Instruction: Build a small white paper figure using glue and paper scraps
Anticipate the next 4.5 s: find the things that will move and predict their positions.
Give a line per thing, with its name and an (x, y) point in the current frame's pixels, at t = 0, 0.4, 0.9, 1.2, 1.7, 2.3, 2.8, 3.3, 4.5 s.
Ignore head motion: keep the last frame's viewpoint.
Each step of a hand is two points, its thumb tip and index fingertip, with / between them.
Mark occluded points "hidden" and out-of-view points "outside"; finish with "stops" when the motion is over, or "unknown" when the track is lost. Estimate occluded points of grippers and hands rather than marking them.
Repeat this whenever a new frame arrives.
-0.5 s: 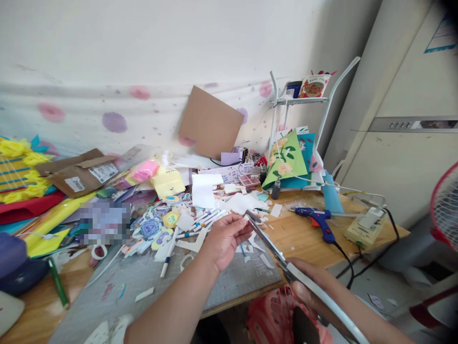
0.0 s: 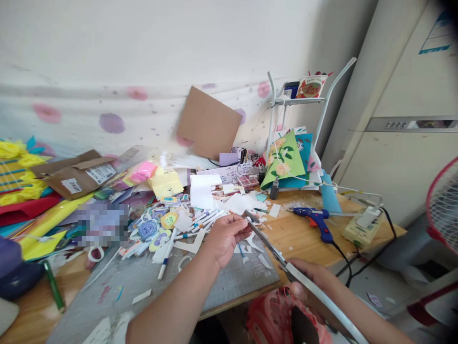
large silver scissors: (288, 267) (286, 242) (283, 232) (280, 232) (276, 233) stops
white paper figure with loop handle: (186, 265) (186, 265) (186, 265) (186, 265) (186, 265) (201, 252) (195, 240) (195, 236) (186, 234)
small white paper strip: (248, 221) (198, 243) (130, 275) (123, 296) (159, 284) (189, 261) (189, 241) (187, 240) hidden
left hand: (251, 221)/(246, 224) (245, 224)/(242, 228) (133, 274)/(132, 277) (124, 295)/(128, 291) (157, 283)/(158, 283) (191, 257)/(189, 257) (188, 238)/(188, 243) (189, 238)/(191, 242) (185, 234)/(189, 242)
right hand: (286, 286)/(277, 277) (282, 251)/(281, 246) (280, 239)/(285, 236) unknown

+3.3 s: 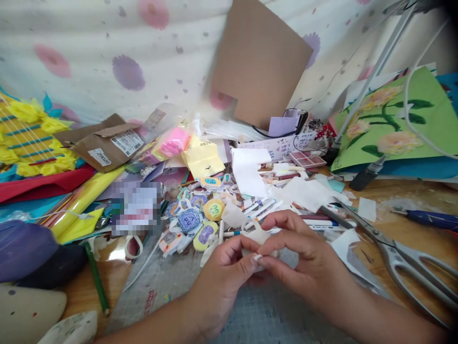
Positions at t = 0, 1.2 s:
white paper figure with loop handle: (278, 258) (263, 255)
right hand: (263, 255)/(260, 261) (280, 254)/(284, 261)

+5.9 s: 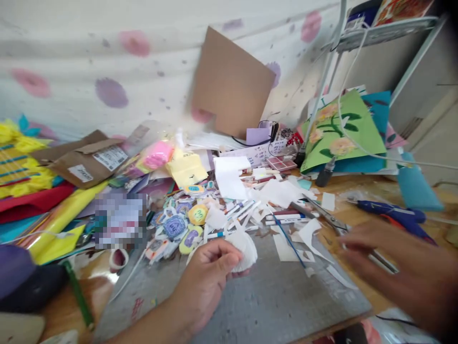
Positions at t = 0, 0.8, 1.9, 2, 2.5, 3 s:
white paper figure with loop handle: (242, 250) (240, 255) (260, 289) (259, 291) (257, 280) (245, 260)
small white paper strip: hidden hidden hidden hidden (273, 271) (259, 250)
left hand: (241, 253)/(239, 259) (250, 273)/(248, 278) (257, 311)/(257, 311) (257, 308)/(257, 308) (250, 297)/(247, 299) (239, 269)/(233, 274)
right hand: (353, 251)/(350, 246) (255, 249)/(252, 259) (269, 284)/(273, 258) (271, 284)/(273, 259) (318, 223)/(323, 229) (292, 229)/(278, 233)

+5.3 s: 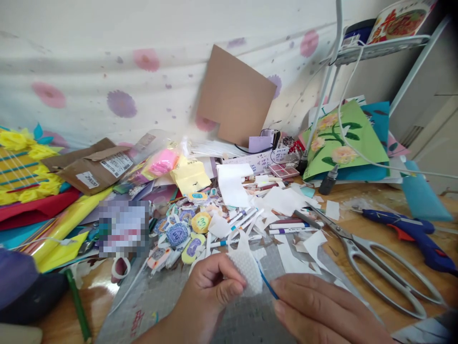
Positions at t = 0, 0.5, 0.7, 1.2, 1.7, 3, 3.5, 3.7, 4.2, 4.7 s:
white paper figure with loop handle: (245, 269) (245, 270) (247, 273) (254, 279) (255, 285) (247, 274) (243, 271) (246, 273) (250, 276) (249, 279)
small white paper strip: (260, 253) (260, 257) (261, 258) (267, 268) hidden (264, 264) (256, 265) (262, 271) (268, 274) (267, 275)
thin blue paintbrush: hidden hidden hidden (307, 255) (300, 259) hidden hidden hidden (323, 279) (312, 273)
left hand: (241, 287)/(239, 289) (242, 284)/(240, 286) (242, 280)/(238, 285) (253, 292)/(249, 300) (256, 296)/(253, 304) (242, 282)/(238, 284) (240, 278)/(236, 285) (241, 275)/(236, 282) (249, 285)/(244, 292) (247, 286)/(244, 294)

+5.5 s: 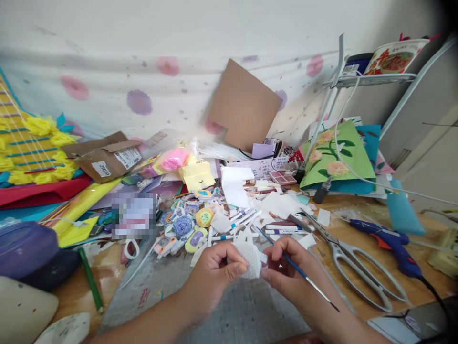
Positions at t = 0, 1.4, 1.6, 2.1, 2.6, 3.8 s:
white paper figure with loop handle: (248, 258) (261, 290) (263, 266) (261, 268) (262, 279) (253, 258)
small white paper strip: (263, 258) hidden hidden (239, 251) (246, 263) hidden
thin blue paintbrush: (297, 269) (289, 267) (302, 254) (299, 258) (299, 263) (295, 261)
left hand: (247, 266)/(242, 273) (264, 289)/(257, 299) (252, 266)/(249, 273) (242, 250)/(245, 247) (239, 263)/(245, 261) (246, 259)/(244, 264)
right hand: (262, 271)/(276, 263) (263, 271)/(275, 263) (270, 262)/(285, 257) (272, 261)/(284, 257) (273, 270)/(284, 262) (269, 257)/(273, 253)

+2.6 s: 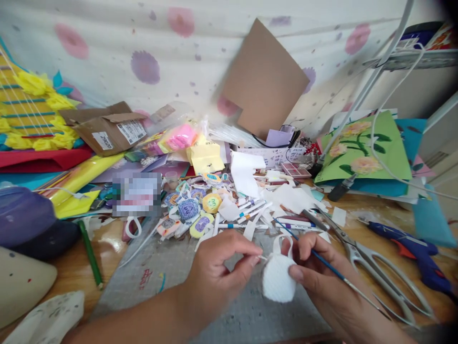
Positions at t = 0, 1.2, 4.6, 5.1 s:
white paper figure with loop handle: (279, 277) (268, 252) (265, 255) (262, 249)
thin blue paintbrush: (329, 267) (321, 262) (298, 251) (298, 251)
blue hot glue gun: (410, 247) (410, 247) hidden (415, 233)
left hand: (253, 256)/(261, 256) (260, 252)/(257, 257) (258, 255)/(258, 255) (254, 252)/(249, 246)
right hand: (294, 269)/(306, 261) (289, 254)/(293, 249) unknown

